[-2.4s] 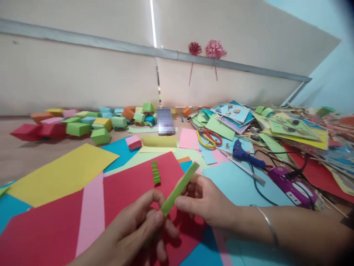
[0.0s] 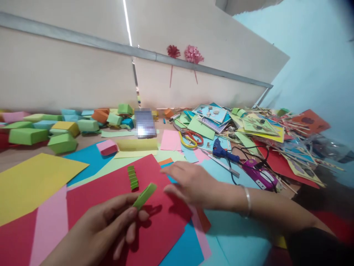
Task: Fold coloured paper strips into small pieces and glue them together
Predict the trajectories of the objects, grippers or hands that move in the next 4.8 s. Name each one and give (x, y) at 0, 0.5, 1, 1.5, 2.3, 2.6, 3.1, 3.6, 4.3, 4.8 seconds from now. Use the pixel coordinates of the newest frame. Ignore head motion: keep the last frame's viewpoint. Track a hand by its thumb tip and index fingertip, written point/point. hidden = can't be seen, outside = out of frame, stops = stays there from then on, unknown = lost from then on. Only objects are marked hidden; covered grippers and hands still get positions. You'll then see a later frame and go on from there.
green paper strip: (144, 197) (141, 192) (137, 186) (141, 192) (146, 200) (145, 201) (144, 198) (146, 198) (160, 217) (143, 211)
slim silver craft knife: (223, 166) (211, 160) (168, 174) (165, 186) (165, 183) (164, 183) (164, 181) (184, 154) (201, 156) (201, 156)
left hand: (144, 207)/(150, 208) (144, 201)/(146, 210) (138, 196)/(140, 188) (144, 199)/(148, 208) (153, 215)/(155, 199) (150, 216)/(150, 198) (149, 213)/(150, 203) (151, 206)/(148, 208) (154, 235)/(154, 243) (154, 219)/(152, 223)
right hand: (170, 184)/(166, 176) (225, 161)/(221, 165) (188, 170)/(179, 166) (179, 185)/(172, 179) (178, 181)/(170, 175) (177, 182)/(169, 175) (177, 179)/(170, 174) (187, 166)/(184, 158) (154, 228)/(156, 223) (150, 195)/(154, 207)

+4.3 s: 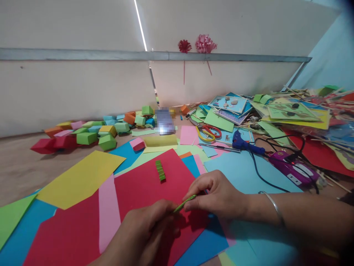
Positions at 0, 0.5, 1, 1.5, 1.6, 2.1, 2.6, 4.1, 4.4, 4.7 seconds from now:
green paper strip: (184, 203) (169, 196) (168, 202) (167, 205) (168, 205) (168, 203) (167, 195) (169, 196) (169, 203) (171, 197)
slim silver craft knife: (221, 148) (221, 148) (221, 148) (221, 148) (221, 148) (221, 148) (206, 144) (178, 193) (186, 191) (188, 183)
left hand: (180, 218)/(180, 225) (179, 203)/(177, 208) (169, 186)/(181, 210) (171, 194)/(181, 209) (171, 192)/(178, 212) (173, 193)/(168, 218) (173, 190)/(172, 208) (173, 192)/(179, 199) (174, 195)/(179, 196) (170, 196)/(179, 193)
right hand: (179, 211)/(181, 208) (174, 183)/(178, 194) (167, 185)/(171, 189) (166, 185)/(170, 187) (166, 185)/(170, 188) (163, 189)/(164, 190) (215, 149)/(213, 148) (183, 196)/(167, 185) (184, 194)/(167, 194) (184, 191)/(170, 186)

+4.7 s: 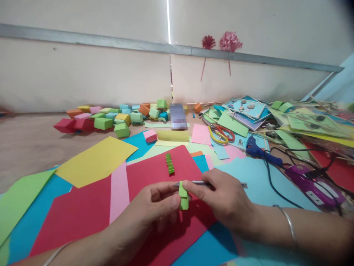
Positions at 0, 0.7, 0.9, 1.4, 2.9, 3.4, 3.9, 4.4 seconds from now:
green paper strip: (184, 195) (184, 202) (186, 206) (186, 206) (183, 186) (185, 186) (187, 193) (186, 203)
slim silver craft knife: (206, 184) (216, 203) (213, 208) (210, 206) (184, 195) (181, 195) (182, 195) (191, 192)
left hand: (186, 194)/(190, 192) (189, 206)/(189, 213) (191, 207)/(189, 212) (192, 209)/(185, 219) (188, 190)/(184, 194) (187, 194)/(186, 196) (185, 196)/(185, 194) (186, 202)/(185, 206)
right hand: (196, 190)/(182, 183) (189, 201)/(189, 207) (191, 206)/(195, 215) (195, 204)/(191, 214) (190, 200)/(189, 191) (189, 199)/(187, 191) (188, 199)/(179, 189) (190, 191)/(193, 196)

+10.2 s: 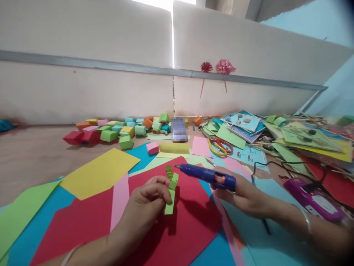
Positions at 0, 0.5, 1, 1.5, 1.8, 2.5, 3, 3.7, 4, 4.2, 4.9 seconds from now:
green paper strip: (171, 194) (172, 192) (172, 195) (172, 195) (172, 197) (172, 197) (182, 193) (198, 219) (197, 222) stops
blue hot glue gun: (209, 177) (210, 194) (208, 196) (208, 204) (208, 201) (209, 199) (224, 168) (212, 183) (213, 187) (213, 189) (209, 188)
left hand: (171, 201)/(169, 205) (168, 200)/(169, 206) (166, 202)/(170, 207) (169, 201)/(170, 207) (169, 200)/(170, 207) (169, 200)/(170, 207) (178, 201)/(174, 193) (185, 227)/(187, 228) (196, 233)/(195, 238) (193, 232)/(192, 246) (186, 227)/(187, 235)
right hand: (214, 189)/(210, 184) (218, 198)/(219, 206) (218, 199)/(218, 208) (220, 207)/(221, 214) (221, 204)/(221, 213) (220, 205)/(222, 214) (210, 202)/(210, 185) (197, 224)/(199, 201) (197, 225)/(199, 206) (195, 231)/(199, 213) (199, 222)/(200, 207)

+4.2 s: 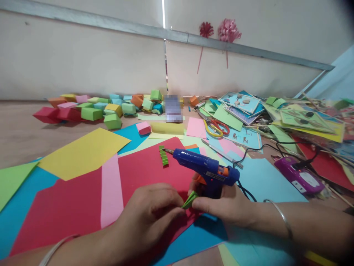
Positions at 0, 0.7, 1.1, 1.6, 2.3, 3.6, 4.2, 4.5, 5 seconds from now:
green paper strip: (189, 200) (189, 199) (192, 203) (186, 202) (171, 170) (173, 176) (173, 175) (176, 177) (181, 185)
blue hot glue gun: (208, 168) (204, 166) (202, 165) (205, 161) (225, 177) (216, 191) (217, 191) (229, 154) (192, 160)
left hand: (186, 207)/(185, 218) (179, 203)/(180, 210) (183, 208)/(188, 210) (174, 205)/(182, 213) (165, 177)/(164, 179) (171, 179)/(173, 176) (175, 179)/(172, 177) (173, 181)/(172, 182) (174, 188)/(177, 193)
right hand: (188, 207)/(192, 190) (192, 198)/(194, 184) (192, 195)/(192, 183) (197, 186)/(198, 178) (227, 163)/(232, 177) (221, 172)/(226, 184) (222, 171)/(225, 184) (211, 168)/(218, 166) (173, 198)/(183, 181)

